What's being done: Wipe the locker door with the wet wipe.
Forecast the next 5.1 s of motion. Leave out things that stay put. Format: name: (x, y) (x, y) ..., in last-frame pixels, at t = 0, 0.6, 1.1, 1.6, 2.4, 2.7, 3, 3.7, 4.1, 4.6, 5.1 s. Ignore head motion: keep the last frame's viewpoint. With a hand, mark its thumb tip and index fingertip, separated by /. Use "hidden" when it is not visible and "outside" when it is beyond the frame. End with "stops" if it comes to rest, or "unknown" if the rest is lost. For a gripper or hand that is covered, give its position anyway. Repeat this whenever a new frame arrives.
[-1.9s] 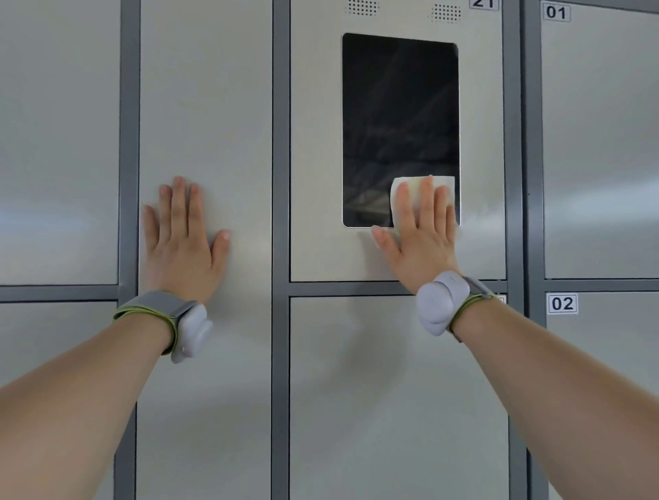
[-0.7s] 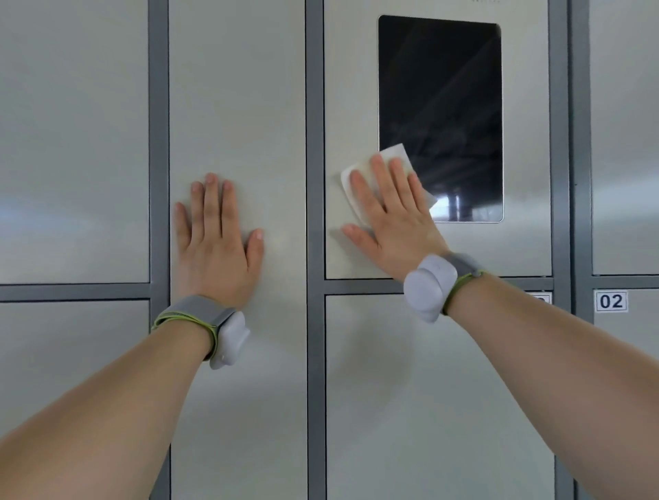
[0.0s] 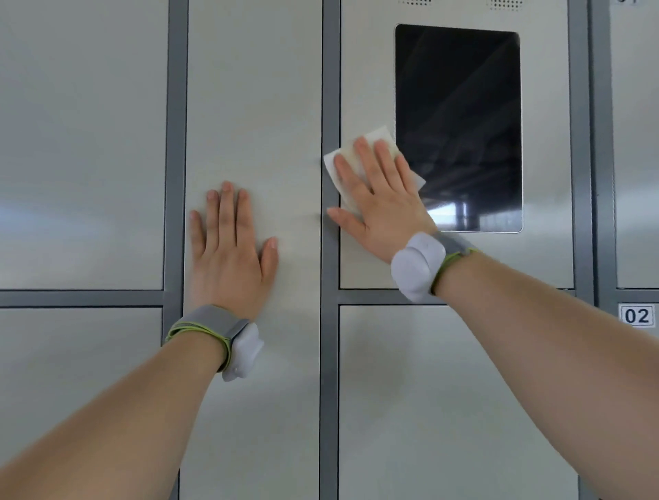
white wet wipe: (373, 170) (356, 217) (358, 212) (365, 247) (399, 283) (439, 258) (455, 291) (506, 277) (511, 296) (532, 287) (555, 289)
left hand: (267, 235)/(235, 192) (267, 235)/(234, 191) (267, 234)/(236, 191) (266, 237)/(236, 191) (267, 237)/(237, 191) (268, 237)/(236, 192) (269, 237)/(236, 191) (340, 270)/(308, 226) stops
right hand: (326, 206)/(338, 152) (318, 263)/(319, 216) (316, 253)/(322, 205) (333, 289)/(334, 241) (364, 324)/(365, 274) (401, 290)/(411, 247) (415, 322)/(423, 272) (455, 299)/(478, 244) (473, 322)/(485, 268) (481, 305)/(508, 255) (502, 301)/(531, 255)

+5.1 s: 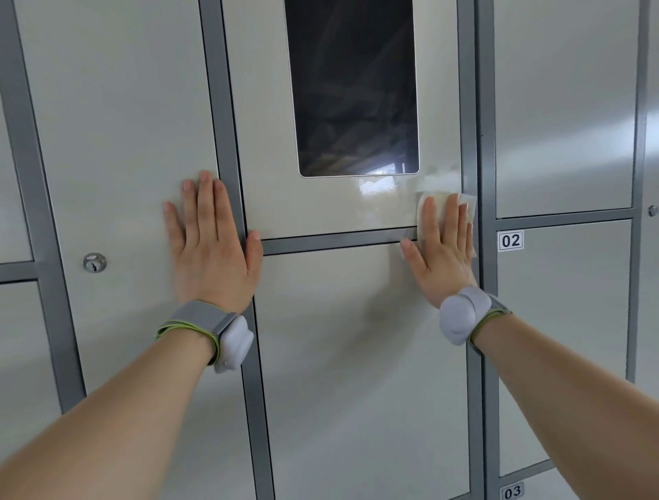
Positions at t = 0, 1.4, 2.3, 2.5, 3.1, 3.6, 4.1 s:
white wet wipe: (446, 224) (446, 283) (454, 261) (449, 293) (444, 290) (415, 293) (405, 275)
left hand: (246, 224)/(209, 179) (251, 229)/(213, 183) (239, 259)/(204, 213) (238, 275)/(205, 231) stops
right hand: (403, 239)/(429, 196) (396, 297)/(432, 253) (405, 272)/(434, 231) (403, 313)/(430, 265) (395, 311)/(424, 264) (370, 321)/(390, 268) (362, 303)/(383, 253)

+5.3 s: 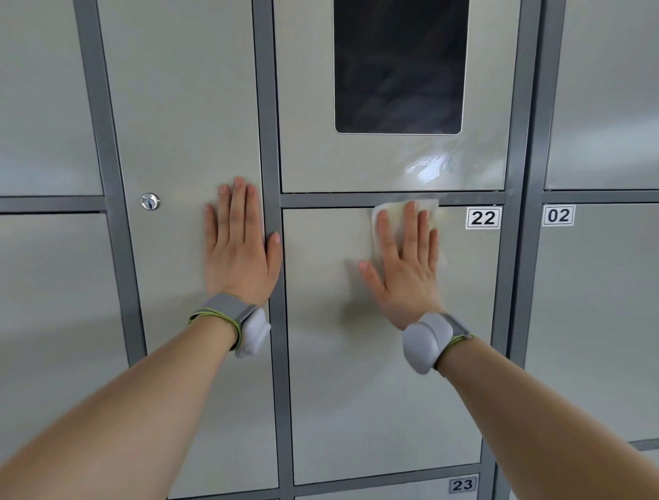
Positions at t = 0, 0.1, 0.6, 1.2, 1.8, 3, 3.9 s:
white wet wipe: (405, 232) (398, 248) (394, 237) (377, 253) (360, 254) (321, 247) (321, 224)
left hand: (268, 227)/(243, 185) (270, 227)/(243, 185) (269, 228)/(244, 186) (269, 231)/(246, 187) (259, 237)/(244, 190) (217, 234)/(196, 191) (216, 236)/(195, 192)
right hand: (359, 254)/(385, 210) (354, 271)/(374, 226) (351, 261)/(372, 217) (333, 277)/(356, 232) (316, 278)/(338, 234) (284, 272)/(301, 223) (281, 242)/(303, 198)

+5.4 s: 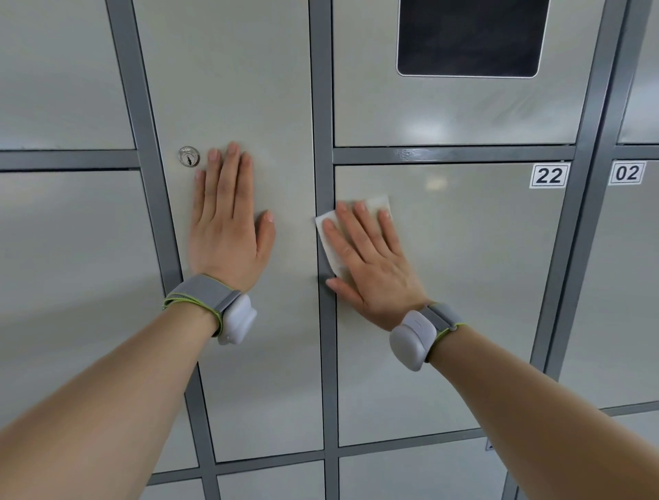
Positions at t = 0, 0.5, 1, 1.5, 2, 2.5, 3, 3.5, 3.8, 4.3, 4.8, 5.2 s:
white wet wipe: (357, 234) (363, 225) (392, 223) (430, 221) (438, 237) (439, 248) (455, 235) (472, 225) (479, 243) (485, 244) (487, 251) (519, 225)
left hand: (262, 201)/(236, 150) (262, 205)/(235, 154) (263, 207)/(236, 157) (262, 208)/(236, 158) (276, 215)/(239, 172) (291, 223)/(250, 184) (293, 225)/(251, 190) stops
right hand: (326, 268)/(330, 215) (328, 256)/(338, 204) (356, 243)/(368, 202) (396, 244)/(412, 197) (402, 260)/(417, 214) (405, 271)/(415, 226) (417, 261)/(432, 214) (429, 249)/(450, 203) (443, 267)/(455, 221) (447, 269)/(460, 221) (446, 275)/(462, 230) (474, 246)/(499, 202)

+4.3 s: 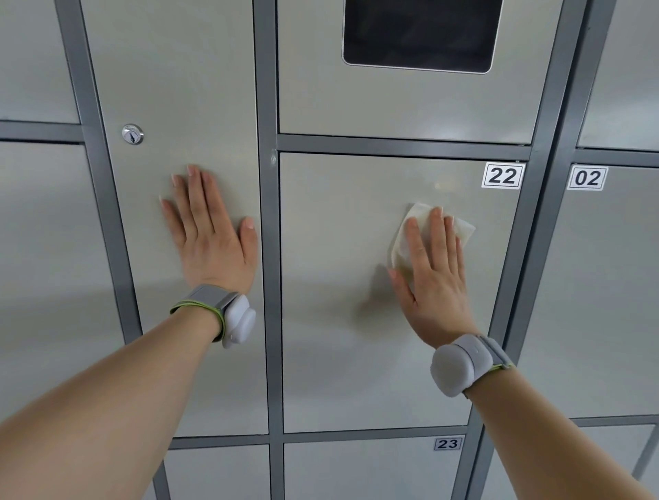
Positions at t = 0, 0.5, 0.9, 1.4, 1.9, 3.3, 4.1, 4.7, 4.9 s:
white wet wipe: (431, 240) (434, 248) (467, 224) (473, 226) (472, 242) (481, 239) (468, 275) (459, 282) (457, 258)
right hand: (391, 263)/(411, 216) (392, 270)/(414, 226) (420, 242)/(452, 199) (426, 244)/(460, 202) (424, 256)/(459, 215) (431, 255)/(471, 212) (422, 283)/(465, 244) (412, 286)/(456, 253) (412, 261)/(456, 228)

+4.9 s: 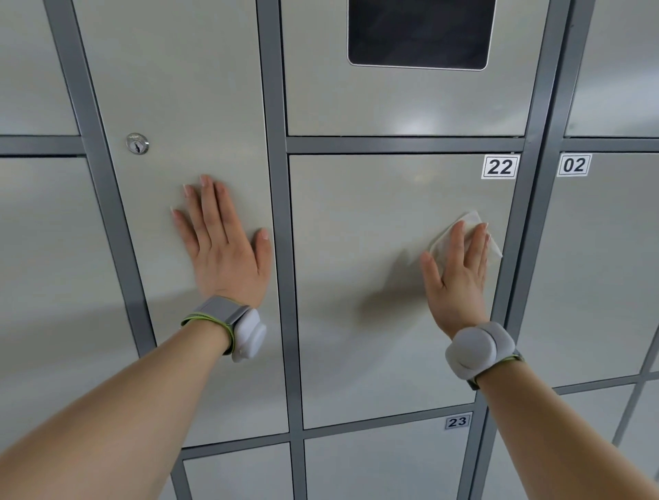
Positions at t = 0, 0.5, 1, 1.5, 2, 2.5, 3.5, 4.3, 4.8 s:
white wet wipe: (463, 247) (452, 274) (437, 274) (423, 275) (400, 261) (388, 258) (367, 278) (348, 260) (344, 278)
left hand: (257, 220)/(211, 182) (258, 224)/(215, 184) (258, 225)/(217, 184) (260, 227)/(218, 185) (254, 238)/(220, 189) (246, 246)/(222, 195) (228, 250)/(203, 200) stops
right hand: (422, 253)/(459, 219) (411, 275)/(449, 244) (396, 285)/(428, 247) (383, 293)/(413, 249) (363, 280)/(391, 235) (349, 277)/(373, 232) (327, 297)/(361, 250) (304, 278)/(339, 235) (301, 298)/(334, 251)

